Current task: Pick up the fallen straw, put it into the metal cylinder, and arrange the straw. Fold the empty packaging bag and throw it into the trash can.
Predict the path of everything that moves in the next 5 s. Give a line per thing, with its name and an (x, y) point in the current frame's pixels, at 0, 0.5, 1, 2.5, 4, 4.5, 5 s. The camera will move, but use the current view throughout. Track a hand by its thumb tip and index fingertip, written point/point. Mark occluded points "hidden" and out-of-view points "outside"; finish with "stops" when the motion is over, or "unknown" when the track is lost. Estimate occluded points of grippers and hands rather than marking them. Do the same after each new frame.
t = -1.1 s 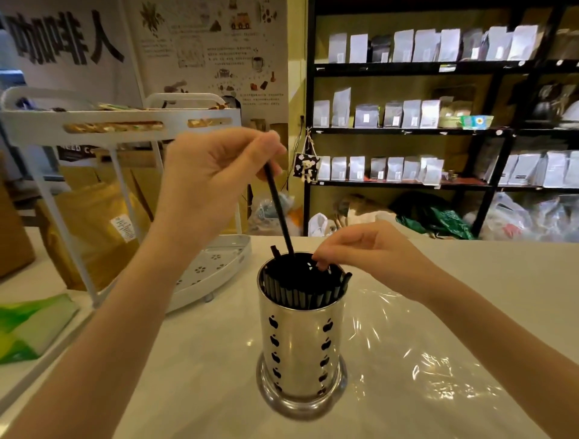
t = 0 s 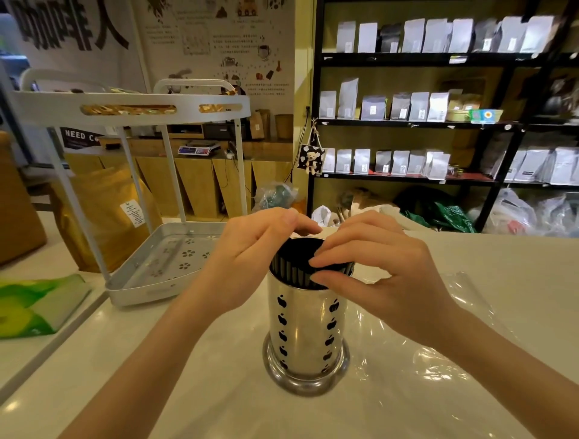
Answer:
black straw: hidden (358, 150) (350, 131) hidden hidden hidden hidden
clear plastic packaging bag: (430, 360) (430, 360) (430, 360) (430, 360) (461, 414) (476, 412) (551, 436)
left hand: (295, 212)/(326, 228) (333, 232)/(349, 220) (338, 196)/(351, 185) (315, 285)/(330, 251) (418, 380)/(384, 326) (426, 376)/(400, 326) (443, 374)/(442, 352)
right hand: (317, 269)/(310, 256) (390, 35)/(376, 17) (386, 17)/outside (300, 239)/(292, 246) (508, 365)/(534, 382) (524, 376)/(536, 356) outside

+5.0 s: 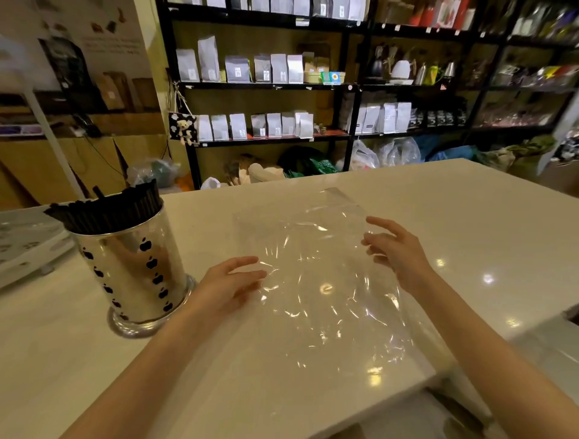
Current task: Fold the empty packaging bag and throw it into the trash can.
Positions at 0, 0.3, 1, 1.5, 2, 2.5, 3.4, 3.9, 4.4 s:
clear plastic packaging bag: (321, 290) (322, 290) (317, 255) (313, 203) (314, 245) (317, 281) (311, 415) outside outside
left hand: (262, 277)/(263, 262) (254, 251)/(255, 228) (263, 215)/(261, 203) (276, 221)/(230, 196) (261, 230)/(233, 201) (266, 259)/(258, 224) outside/(250, 388) outside outside
right hand: (365, 237)/(364, 220) (379, 233)/(375, 220) (333, 234)/(325, 208) (363, 187)/(355, 179) (352, 224)/(355, 200) (352, 241)/(342, 217) (310, 299)/(312, 318) outside outside

